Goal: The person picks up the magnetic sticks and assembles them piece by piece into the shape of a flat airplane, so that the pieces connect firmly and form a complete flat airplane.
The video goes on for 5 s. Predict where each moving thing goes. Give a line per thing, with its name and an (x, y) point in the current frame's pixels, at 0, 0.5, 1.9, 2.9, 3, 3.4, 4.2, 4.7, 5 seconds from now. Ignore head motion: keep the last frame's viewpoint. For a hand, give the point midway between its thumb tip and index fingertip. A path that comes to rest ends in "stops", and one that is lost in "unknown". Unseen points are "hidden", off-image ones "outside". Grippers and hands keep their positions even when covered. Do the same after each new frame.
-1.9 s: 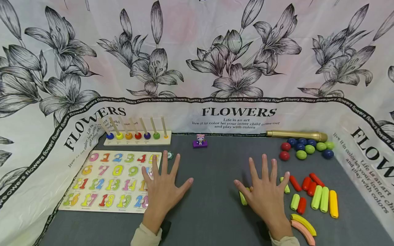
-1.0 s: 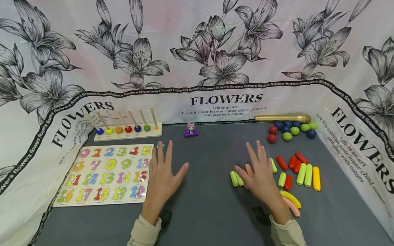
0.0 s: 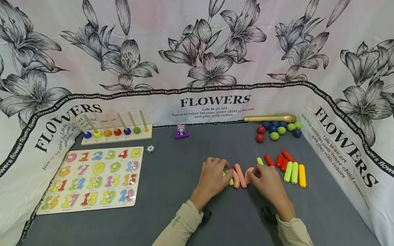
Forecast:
pink curved magnetic stick: (236, 178) (236, 177) (207, 156) (189, 162) (194, 161) (196, 161) (191, 179) (169, 189) (165, 180)
pink curved magnetic stick: (248, 174) (248, 173) (245, 162) (213, 163) (213, 163) (210, 165) (204, 173) (179, 169) (168, 160)
left hand: (232, 169) (237, 175) (210, 153) (195, 159) (198, 158) (201, 159) (202, 175) (176, 173) (168, 168)
right hand: (253, 174) (253, 175) (248, 160) (216, 158) (214, 159) (212, 160) (207, 167) (184, 168) (173, 159)

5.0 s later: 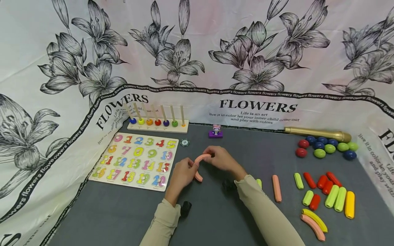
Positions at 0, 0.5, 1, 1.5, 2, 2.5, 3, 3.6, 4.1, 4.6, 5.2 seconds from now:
short red magnetic stick: (310, 180) (310, 180) (310, 180) (310, 180) (309, 178) (309, 175) (309, 173) (259, 162) (219, 158) (207, 153) (206, 151)
right hand: (206, 157) (201, 152) (209, 150) (251, 156) (304, 168) (309, 173) (307, 172) (259, 162) (221, 158) (209, 154) (209, 152)

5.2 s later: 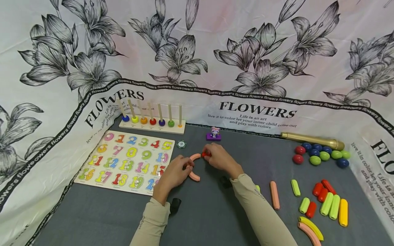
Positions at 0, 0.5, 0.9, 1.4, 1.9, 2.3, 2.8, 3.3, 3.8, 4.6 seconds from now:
short red magnetic stick: (311, 210) (311, 210) (311, 210) (311, 210) (311, 210) (311, 210) (311, 210) (311, 210) (313, 205) (290, 185)
left hand: (196, 167) (196, 167) (196, 166) (197, 167) (198, 167) (202, 172) (203, 178) stops
right hand: (207, 155) (212, 149) (212, 153) (211, 156) (224, 155) (256, 163) (299, 189) (312, 203) (312, 204) (288, 184)

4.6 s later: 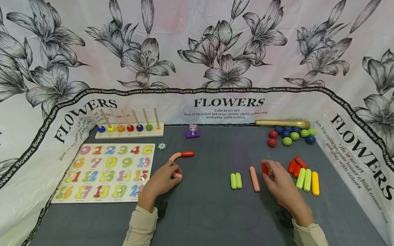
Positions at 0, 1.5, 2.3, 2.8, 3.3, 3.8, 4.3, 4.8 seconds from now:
short red magnetic stick: (265, 169) (191, 175) (188, 174) (194, 174) (188, 173) (189, 174) (189, 176) (190, 177)
right hand: (263, 168) (194, 174) (192, 172) (195, 172) (194, 171) (194, 173) (196, 175) (226, 170)

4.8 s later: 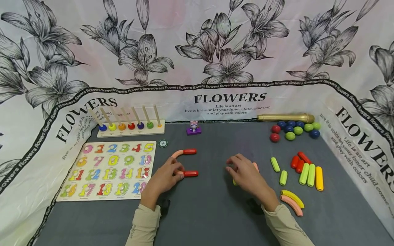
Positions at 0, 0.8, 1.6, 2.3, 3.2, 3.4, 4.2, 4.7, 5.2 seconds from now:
red magnetic ball: (275, 137) (275, 137) (275, 137) (274, 138) (230, 146) (216, 149) (200, 152) stops
left hand: (188, 174) (189, 174) (189, 173) (191, 151) (192, 153) (192, 153) (191, 152) (192, 154) (196, 178)
right hand: (228, 167) (237, 175) (245, 168) (273, 139) (232, 146) (218, 149) (202, 151) (203, 150) (238, 143)

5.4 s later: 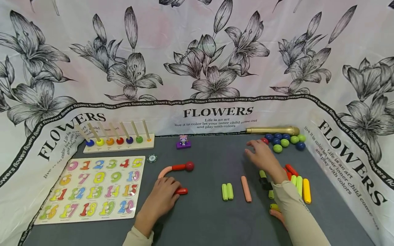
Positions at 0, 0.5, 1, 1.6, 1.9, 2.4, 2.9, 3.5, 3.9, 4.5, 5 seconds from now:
red magnetic ball: (265, 141) (262, 142) (248, 151) (196, 179) (190, 184) stops
short light green magnetic stick: (230, 191) (230, 191) (230, 191) (230, 191) (230, 191) (230, 191) (230, 191) (230, 191) (228, 188) (229, 187) (226, 178)
left hand: (183, 192) (183, 191) (182, 191) (182, 190) (182, 188) (182, 187) (182, 187) (183, 187) (184, 186) (179, 169) (183, 163)
right hand: (247, 148) (261, 143) (248, 150) (198, 178) (192, 185) (194, 185) (223, 178) (230, 183) (228, 186) (230, 187) (226, 177)

